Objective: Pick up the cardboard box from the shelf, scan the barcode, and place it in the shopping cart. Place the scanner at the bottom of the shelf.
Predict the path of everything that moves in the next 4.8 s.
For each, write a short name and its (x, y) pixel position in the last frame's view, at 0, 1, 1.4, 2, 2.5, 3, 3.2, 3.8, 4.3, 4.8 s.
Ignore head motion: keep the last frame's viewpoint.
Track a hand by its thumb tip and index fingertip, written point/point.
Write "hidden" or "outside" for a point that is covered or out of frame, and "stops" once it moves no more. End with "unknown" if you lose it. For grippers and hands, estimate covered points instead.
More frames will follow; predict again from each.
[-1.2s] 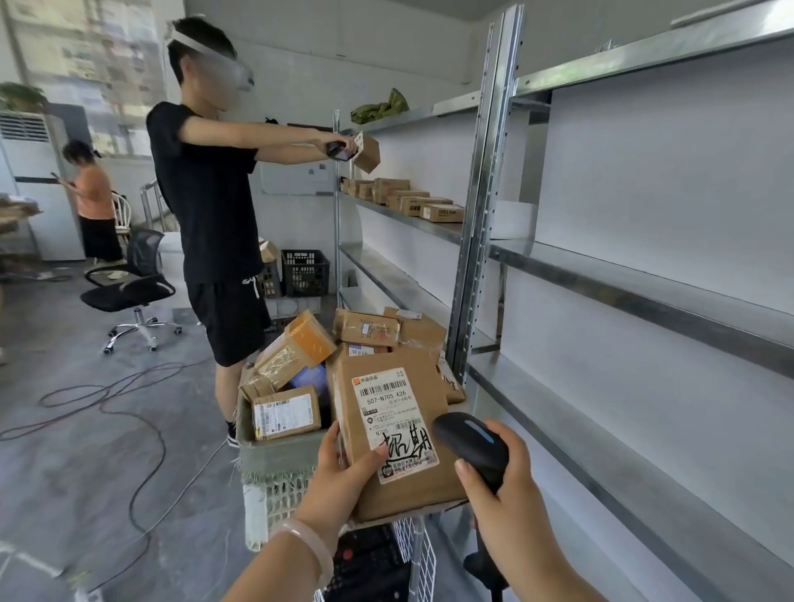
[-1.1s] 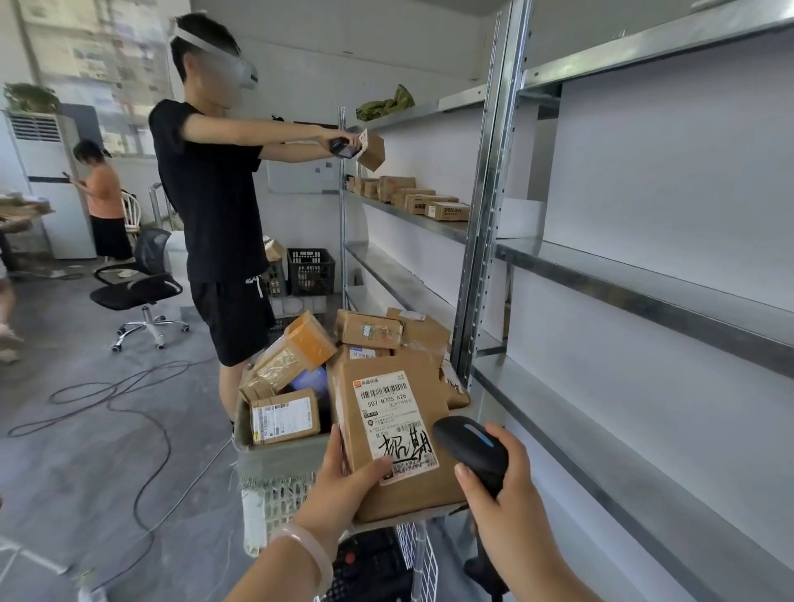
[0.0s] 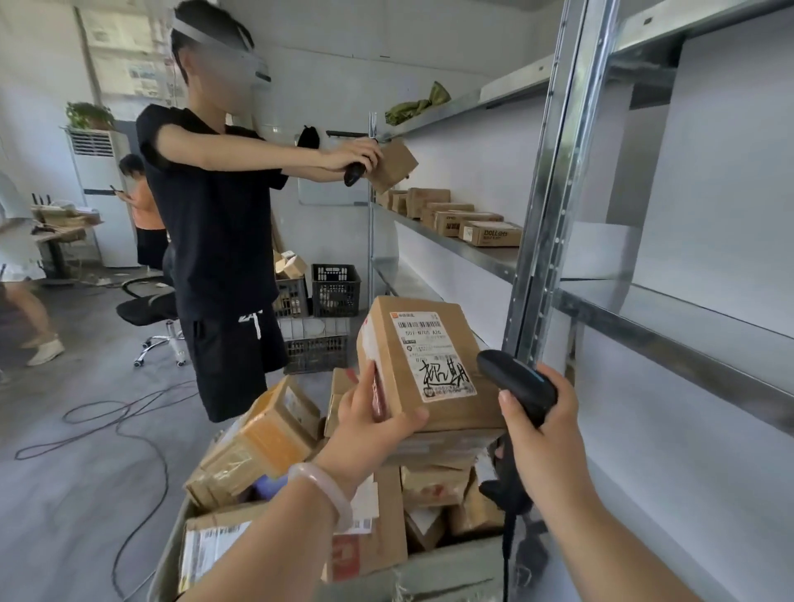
cardboard box with white label and black handwriting: (424, 372) (423, 349) (427, 346) (426, 350) (427, 347) (419, 343) (419, 343) hidden hidden hidden
black corded barcode scanner: (519, 382) (466, 333) (471, 335) (470, 332) (473, 327) (513, 343) (564, 410) outside hidden outside
left hand: (432, 403)/(376, 349) (412, 332)/(384, 324) (418, 330)/(393, 321) (410, 335)/(386, 323) (416, 330)/(387, 311) (460, 353)/(442, 309) (513, 413)/(503, 355) outside unknown
right hand: (503, 393)/(533, 362) (459, 337)/(474, 317) (462, 339)/(476, 317) (460, 338)/(475, 315) (463, 334)/(480, 310) (499, 357)/(525, 327) (546, 427)/(579, 397) outside unknown

